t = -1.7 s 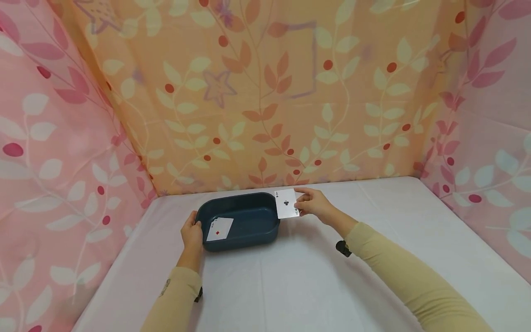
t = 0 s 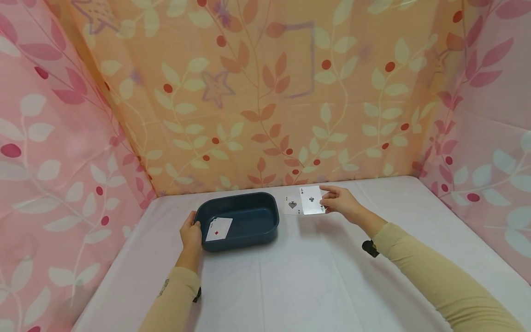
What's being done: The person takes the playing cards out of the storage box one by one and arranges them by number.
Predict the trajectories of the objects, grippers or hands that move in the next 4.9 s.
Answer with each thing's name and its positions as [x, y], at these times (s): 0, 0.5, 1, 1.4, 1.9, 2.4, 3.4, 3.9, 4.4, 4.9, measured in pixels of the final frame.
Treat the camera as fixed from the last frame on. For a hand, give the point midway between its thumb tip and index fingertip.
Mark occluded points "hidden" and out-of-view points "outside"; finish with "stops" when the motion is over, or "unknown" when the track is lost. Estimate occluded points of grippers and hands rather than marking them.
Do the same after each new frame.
ace of clubs playing card: [312, 199] [320, 200] [328, 200] [335, 200] [342, 201] [345, 201] [342, 200] stops
right hand: [320, 195] [328, 196] [337, 196] [344, 198] [353, 199] [356, 201] [354, 199] [356, 199] [343, 199] [324, 198]

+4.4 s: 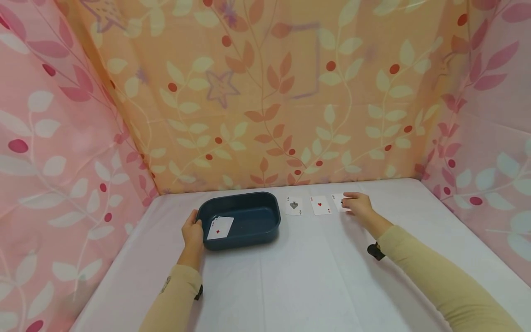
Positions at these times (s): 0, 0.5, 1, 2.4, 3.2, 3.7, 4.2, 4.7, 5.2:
right hand: [344, 200] [326, 199] [308, 200] [256, 210] [221, 225] [222, 230] [221, 228] [223, 216] unknown

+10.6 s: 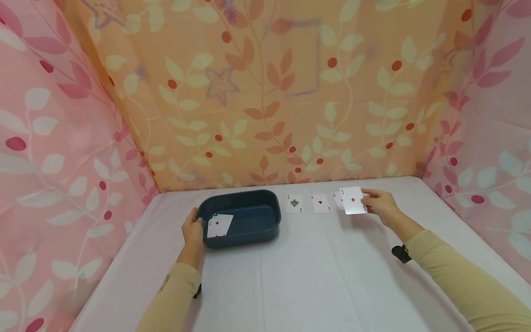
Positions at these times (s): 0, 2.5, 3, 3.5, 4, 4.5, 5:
ace of diamonds playing card: [353, 200] [368, 198] stops
right hand: [362, 195] [380, 191] [344, 192] [315, 193] [299, 196] [277, 201] [256, 209]

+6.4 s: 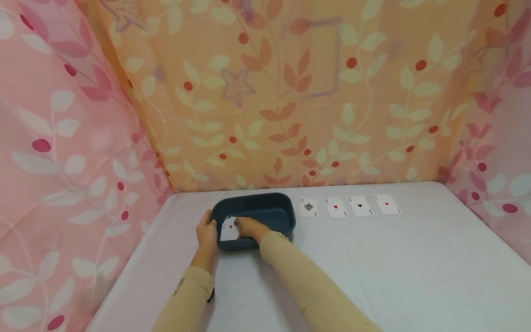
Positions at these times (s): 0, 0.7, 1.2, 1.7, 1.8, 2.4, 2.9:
two of diamonds playing card: [230, 231] [228, 230] [241, 219] [257, 214] [259, 214] [268, 215] [280, 215]
right hand: [234, 233] [229, 225] [243, 211] [260, 207] [262, 207] [272, 207] [285, 208]

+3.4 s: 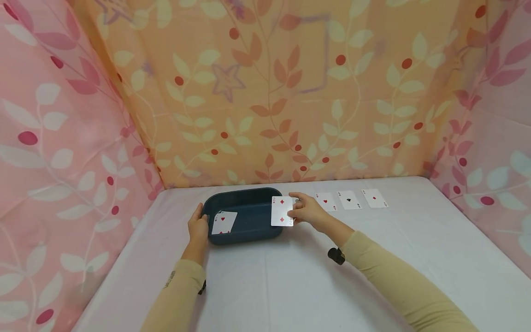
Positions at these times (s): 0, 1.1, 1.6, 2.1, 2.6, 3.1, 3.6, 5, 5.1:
two of diamonds playing card: [282, 211] [303, 216] [306, 219] [305, 225] [303, 226] [303, 228] [303, 228] hidden hidden
right hand: [287, 204] [309, 210] [313, 214] [312, 220] [312, 222] [317, 222] [308, 213] [263, 210] [260, 210]

